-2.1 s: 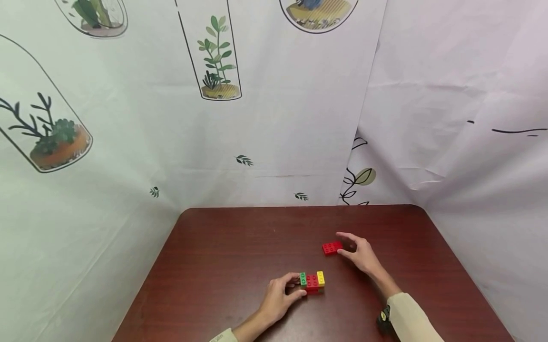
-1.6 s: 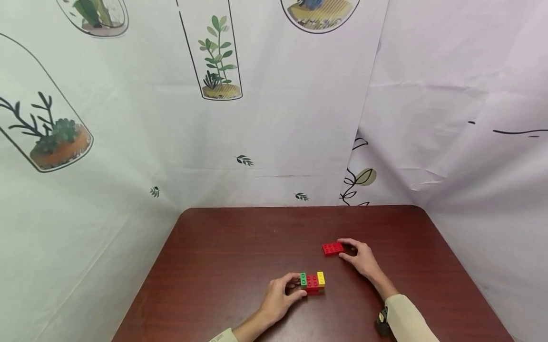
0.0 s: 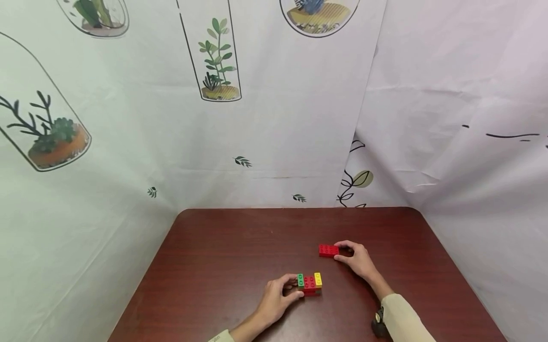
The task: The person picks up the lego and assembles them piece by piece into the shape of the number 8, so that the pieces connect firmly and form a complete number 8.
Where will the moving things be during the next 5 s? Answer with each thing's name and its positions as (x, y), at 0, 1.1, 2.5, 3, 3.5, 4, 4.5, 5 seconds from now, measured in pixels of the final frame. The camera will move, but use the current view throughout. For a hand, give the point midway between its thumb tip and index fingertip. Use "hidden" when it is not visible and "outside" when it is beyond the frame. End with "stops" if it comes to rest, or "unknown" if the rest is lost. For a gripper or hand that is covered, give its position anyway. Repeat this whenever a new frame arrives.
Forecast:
red lego brick: (329, 251) (320, 258) (311, 275) stops
right hand: (333, 254) (323, 263) (314, 280) (314, 281) (314, 282) stops

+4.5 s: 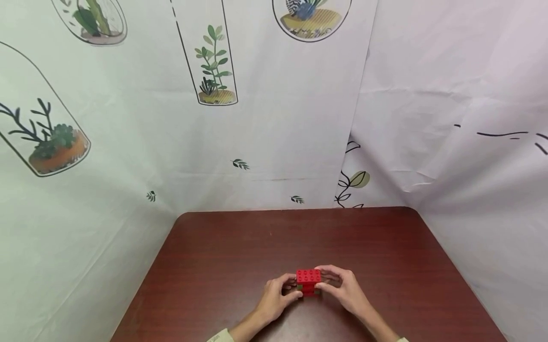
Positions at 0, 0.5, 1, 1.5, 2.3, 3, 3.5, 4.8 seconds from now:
left hand: (299, 290) (297, 286) (297, 278) (297, 279) (298, 280) (298, 280) (297, 283) (291, 287)

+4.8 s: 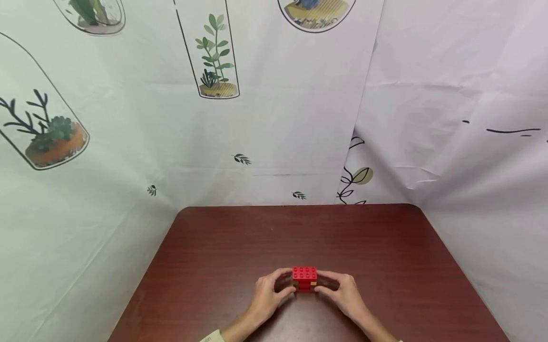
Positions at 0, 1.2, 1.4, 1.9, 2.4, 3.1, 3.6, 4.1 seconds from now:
red lego brick: (305, 274) (303, 261) (302, 259) (301, 253) stops
red, green and yellow lego stack: (305, 287) (303, 280) (303, 278) (302, 273) (302, 270) stops
left hand: (292, 284) (290, 275) (290, 274) (290, 269) stops
right hand: (312, 285) (309, 277) (309, 276) (308, 273) (308, 272) stops

